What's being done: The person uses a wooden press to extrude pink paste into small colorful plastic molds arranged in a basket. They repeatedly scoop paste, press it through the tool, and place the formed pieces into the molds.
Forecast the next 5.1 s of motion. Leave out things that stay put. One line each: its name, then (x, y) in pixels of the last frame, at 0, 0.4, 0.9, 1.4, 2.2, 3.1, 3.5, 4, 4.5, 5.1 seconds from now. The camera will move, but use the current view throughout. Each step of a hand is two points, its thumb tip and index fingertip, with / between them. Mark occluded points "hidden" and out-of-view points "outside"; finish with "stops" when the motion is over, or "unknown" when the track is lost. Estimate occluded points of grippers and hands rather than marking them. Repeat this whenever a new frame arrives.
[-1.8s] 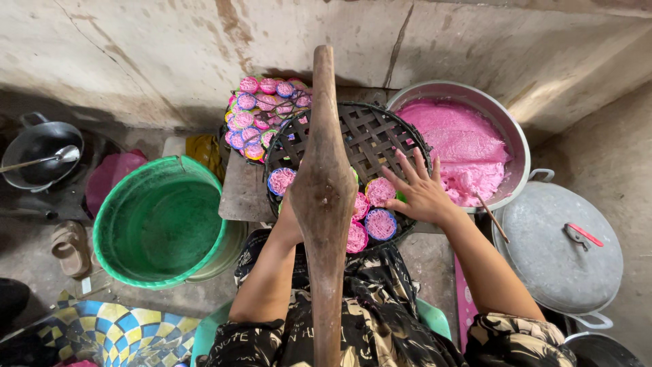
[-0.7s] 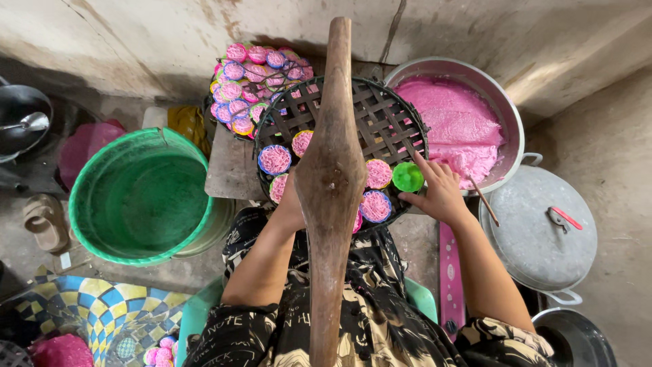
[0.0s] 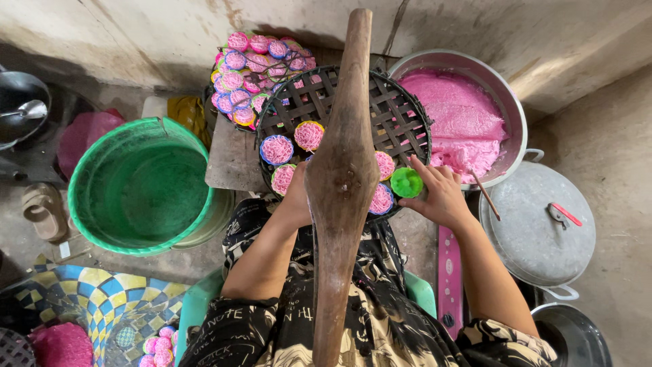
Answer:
wooden press plunger half: (343, 186) (365, 180) (472, 157) (471, 158) (460, 163) (453, 156) (510, 115) (493, 218) (567, 183) (461, 151)
wooden press barrel half with metal tube: (316, 219) (333, 194) (440, 172) (448, 174) (445, 178) (432, 162) (476, 144) (464, 205) (368, 156) (344, 125)
wooden paste spatula: (484, 193) (484, 193) (484, 193) (484, 193) (484, 193) (484, 193) (484, 193) (484, 193) (484, 193) (498, 178)
left hand: (350, 199)/(349, 170) (359, 191)/(356, 162) (363, 29)/(432, 23) (361, 59)/(411, 41) (363, 65)/(406, 57) (341, 43)/(407, 42) (468, 144)/(457, 135) (429, 210)/(429, 204) (377, 166)/(402, 135) (398, 148)/(390, 122)
right hand: (402, 206)/(415, 157) (401, 209)/(422, 152) (520, 194)/(463, 205) (514, 177)/(490, 208) (498, 184)/(490, 211) (487, 191)/(467, 198) (532, 133)/(533, 98) (511, 171)/(523, 164) outside (510, 192)/(513, 195)

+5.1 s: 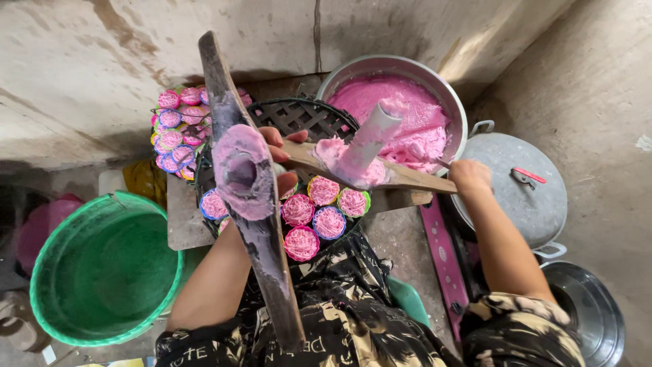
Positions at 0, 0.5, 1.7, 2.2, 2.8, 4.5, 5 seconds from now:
wooden press plunger half: (354, 166) (358, 154) (343, 209) (353, 212) (372, 221) (320, 225) (307, 216)
wooden press barrel half with metal tube: (242, 173) (285, 161) (264, 212) (273, 213) (343, 190) (307, 166) (267, 191)
wooden paste spatula: (440, 162) (423, 169) (421, 162) (412, 166) (456, 127) hidden (280, 182)
left hand: (298, 178)/(284, 159) (310, 159)/(312, 138) (298, 227)/(295, 197) (293, 209)/(301, 184) (351, 211)/(344, 181) (310, 205)/(292, 162) (258, 206)/(247, 188)
right hand: (452, 172)/(457, 174) (432, 172)/(435, 172) (432, 163)/(435, 163) (416, 167)/(418, 164) (498, 161)/(484, 154) unknown

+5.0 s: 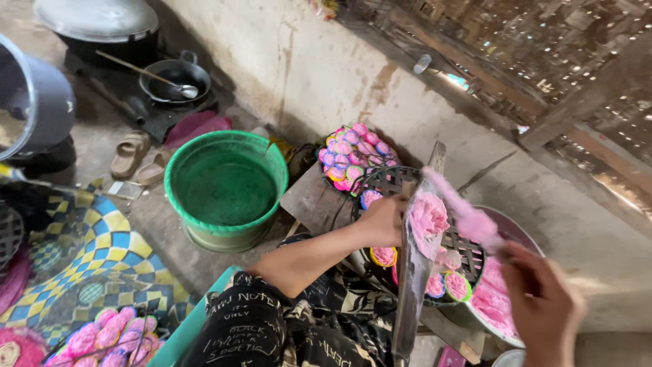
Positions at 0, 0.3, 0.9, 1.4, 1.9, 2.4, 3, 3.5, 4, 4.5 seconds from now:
wooden press plunger half: (433, 267) (427, 273) (399, 284) (367, 265) (353, 268) (390, 223) (391, 190) (408, 212) (452, 288) (443, 239)
wooden press barrel half with metal tube: (423, 226) (422, 232) (405, 225) (352, 174) (336, 184) (331, 192) (363, 249) (319, 188) (376, 233) (389, 234)
wooden paste spatula: (477, 224) (484, 236) (479, 241) (444, 263) (410, 311) (427, 275) (429, 251) (511, 329) stops
left hand: (408, 229)/(409, 213) (413, 237)/(412, 220) (401, 237)/(406, 222) (352, 202)/(361, 198) (333, 206)/(343, 202) (360, 206)/(360, 186) (365, 230)/(370, 200) (364, 204)/(356, 191) (387, 248)/(410, 199) (387, 253)/(396, 235)
right hand: (510, 265)/(521, 252) (504, 270)/(519, 263) (486, 273)/(501, 264) (455, 276)/(461, 263) (435, 329)/(438, 315) (439, 310)/(440, 299) (452, 296)/(457, 285) (527, 315)/(523, 299) (485, 314)/(425, 271) (413, 297)/(462, 257)

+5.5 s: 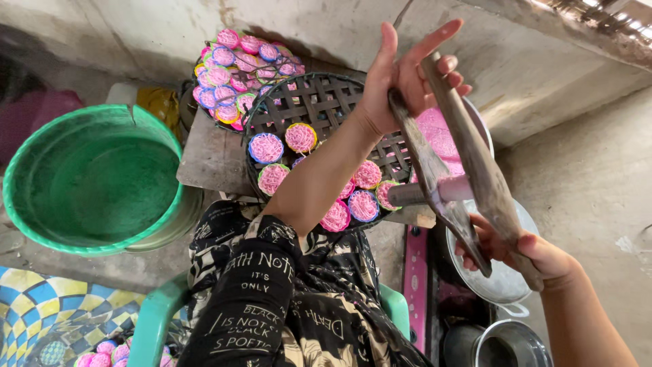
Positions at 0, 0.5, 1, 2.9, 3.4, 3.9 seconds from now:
wooden press plunger half: (487, 178) (457, 186) (454, 183) (386, 248) (357, 230) (354, 239)
wooden press barrel half with metal tube: (433, 187) (426, 195) (426, 189) hidden hidden (366, 231)
left hand: (380, 29)/(455, 26) (364, 72)/(407, 71) (365, 64)/(409, 66) unknown
right hand: (530, 243)/(456, 220) (495, 240)/(460, 242) (488, 239)/(465, 245) (375, 241)/(382, 231) (355, 234)/(364, 224) (351, 235)/(362, 229)

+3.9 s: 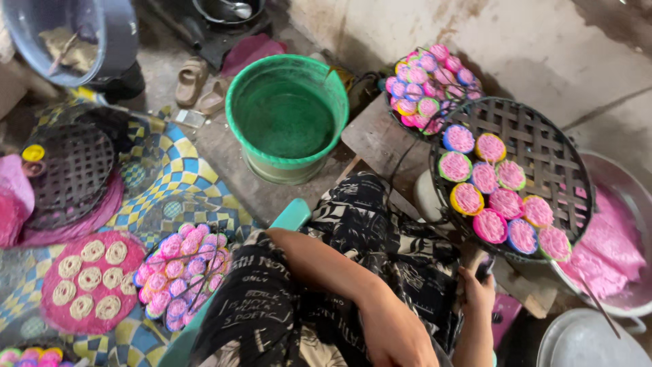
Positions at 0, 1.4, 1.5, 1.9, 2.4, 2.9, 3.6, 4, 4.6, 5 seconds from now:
wooden press plunger half: (469, 267) (468, 258) (469, 259) (470, 260) (472, 241) (469, 234) (469, 256) (469, 256) (478, 255) (486, 256)
wooden press barrel half with metal tube: (486, 268) (499, 261) (499, 260) (500, 260) (492, 243) (490, 240) (490, 260) (490, 260) (499, 257) (504, 250)
dark woven bamboo tray holding molds: (512, 178) (472, 169) (467, 167) (465, 167) (471, 151) (464, 141) (478, 157) (479, 158) (488, 158) (488, 159)
metal bowl of pink paste: (599, 236) (599, 236) (599, 236) (599, 236) (599, 236) (599, 236) (597, 225) (599, 224) (609, 212) (609, 212)
left hand: outside (404, 150)/(422, 156) (400, 148)/(417, 156) (401, 142)/(421, 148) (409, 128)/(428, 134) (405, 123)/(421, 124) (423, 141)/(442, 148) (431, 143)/(446, 149) (444, 141)/(456, 143) (438, 143)/(448, 144)
right hand: (460, 266)/(472, 268) (434, 270)/(476, 266) (436, 269)/(478, 266) (439, 270)/(478, 267) (440, 253)/(474, 251) (434, 245)/(466, 246) (552, 248)/(544, 238) (564, 244)/(558, 234) (485, 229)/(523, 239) (481, 238)/(518, 242)

